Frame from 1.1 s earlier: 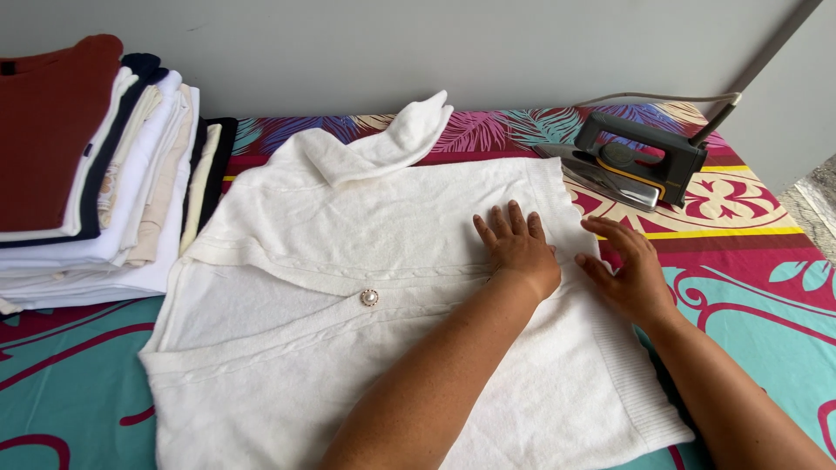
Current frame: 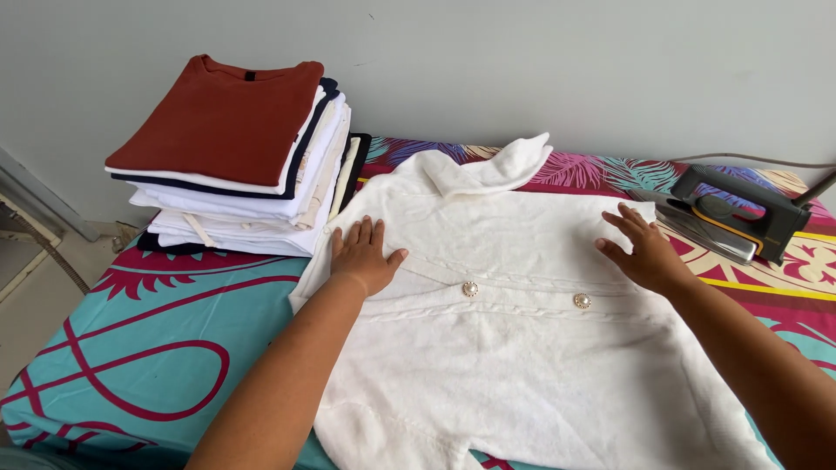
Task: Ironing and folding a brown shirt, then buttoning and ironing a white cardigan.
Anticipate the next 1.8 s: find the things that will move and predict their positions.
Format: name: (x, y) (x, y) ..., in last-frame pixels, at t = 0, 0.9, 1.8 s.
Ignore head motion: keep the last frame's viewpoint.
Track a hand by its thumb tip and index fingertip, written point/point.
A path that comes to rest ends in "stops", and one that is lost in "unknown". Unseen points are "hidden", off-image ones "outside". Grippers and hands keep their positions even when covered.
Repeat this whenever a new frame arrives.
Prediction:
black and silver clothes iron: (725, 218) (733, 217) (598, 238)
left hand: (401, 246)/(380, 220) (388, 254)/(360, 225) (386, 254)/(358, 225)
right hand: (598, 243)/(603, 216) (747, 193)/(755, 176) (596, 215)/(608, 213)

